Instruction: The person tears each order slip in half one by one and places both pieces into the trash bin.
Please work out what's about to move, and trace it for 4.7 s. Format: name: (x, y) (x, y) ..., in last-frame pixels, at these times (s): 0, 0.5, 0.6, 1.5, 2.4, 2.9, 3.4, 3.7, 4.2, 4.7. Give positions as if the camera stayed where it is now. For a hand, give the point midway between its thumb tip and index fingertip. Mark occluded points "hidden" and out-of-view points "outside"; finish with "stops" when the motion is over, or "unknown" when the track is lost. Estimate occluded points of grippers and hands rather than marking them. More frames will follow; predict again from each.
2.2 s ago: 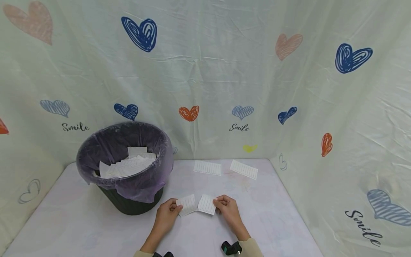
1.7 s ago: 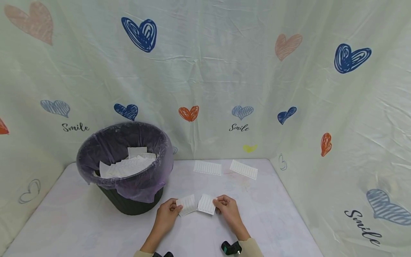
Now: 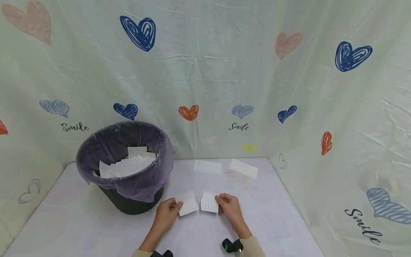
torn half of white order slip: (187, 203) (192, 200) (192, 199) (187, 181) (143, 165) (120, 158) (115, 150) (114, 150) (115, 151) (114, 154)
torn half of white order slip: (209, 202) (210, 196) (211, 195) (204, 174) (182, 154) (171, 144) (162, 134) (157, 135) (149, 138) (143, 142)
left hand: (177, 208) (182, 204) (183, 202) (176, 185) (125, 170) (99, 161) (92, 149) (93, 147) (98, 148) (99, 149)
right hand: (213, 200) (214, 193) (214, 192) (205, 170) (188, 149) (179, 141) (171, 131) (165, 129) (156, 131) (150, 134)

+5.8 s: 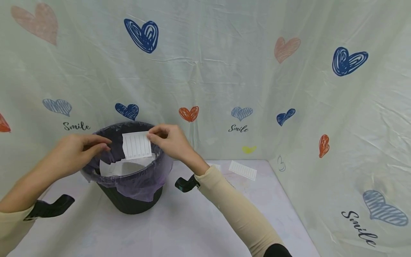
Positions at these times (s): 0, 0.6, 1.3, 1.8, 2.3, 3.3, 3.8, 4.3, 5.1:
white lined order slip: (215, 168) (215, 168) (215, 168) (215, 168) (215, 168) (215, 168) (202, 170) (201, 172) (196, 187)
left hand: (103, 146) (91, 145) (107, 155) (136, 170) (162, 193) (175, 216) (176, 217) (177, 218) (179, 215)
right hand: (143, 136) (138, 138) (166, 130) (195, 145) (206, 161) (215, 169) (215, 173) (214, 176) (208, 186)

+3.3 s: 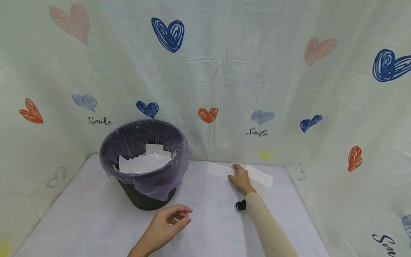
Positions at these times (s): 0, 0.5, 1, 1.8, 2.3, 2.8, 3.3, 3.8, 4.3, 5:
white lined order slip: (220, 171) (219, 174) (218, 176) (214, 192) (211, 205) (209, 213) (206, 216) (207, 218) (206, 221) (204, 223)
left hand: (189, 218) (191, 220) (191, 220) (193, 217) (194, 212) (193, 206) (196, 206) (200, 209) (200, 212) (200, 213)
right hand: (230, 172) (230, 176) (229, 179) (222, 189) (219, 200) (215, 207) (213, 209) (211, 210) (206, 212) (201, 213)

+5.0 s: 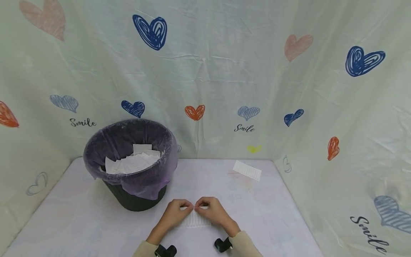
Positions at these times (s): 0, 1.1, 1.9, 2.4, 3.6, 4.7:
white lined order slip: (195, 218) (193, 214) (196, 210) (195, 210) (197, 209) (196, 204)
left hand: (191, 210) (187, 206) (181, 206) (181, 204) (181, 209) (179, 204)
right hand: (192, 210) (201, 208) (204, 205) (206, 205) stops

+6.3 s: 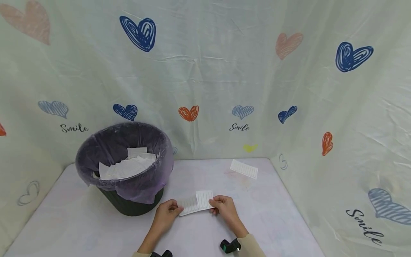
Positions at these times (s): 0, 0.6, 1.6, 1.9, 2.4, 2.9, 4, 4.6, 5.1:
white lined order slip: (196, 203) (206, 199) (205, 200) (206, 200) (206, 201) (206, 200) (207, 189) (204, 180) (196, 170)
torn half of white order slip: hidden (186, 205) (186, 204) (187, 205) (186, 206) (187, 206) (186, 203) (180, 196) (162, 188)
left hand: (179, 211) (175, 209) (176, 208) (176, 209) (176, 209) (176, 209) (175, 207) (167, 202) (147, 195)
right hand: (207, 204) (208, 203) (209, 203) (209, 203) (209, 203) (209, 202) (212, 193) (209, 183) (201, 174)

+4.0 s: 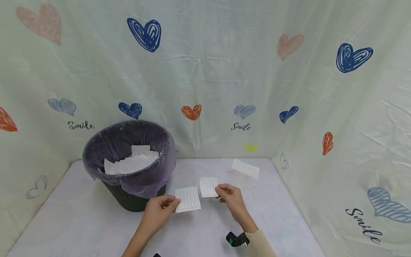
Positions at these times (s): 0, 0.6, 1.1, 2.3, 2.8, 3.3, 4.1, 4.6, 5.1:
white lined order slip: (209, 187) (206, 177) (198, 168) (169, 149) (154, 141) (144, 140) (138, 149) (140, 148) (142, 150)
torn half of white order slip: (187, 199) (182, 192) (165, 184) (115, 164) (109, 157) (103, 151) (102, 147) (107, 142) (113, 143)
left hand: (177, 204) (170, 198) (151, 190) (98, 171) (86, 163) (81, 154) (80, 149) (88, 144) (93, 145)
right hand: (213, 191) (211, 181) (203, 172) (176, 151) (161, 141) (150, 135) (142, 142) stops

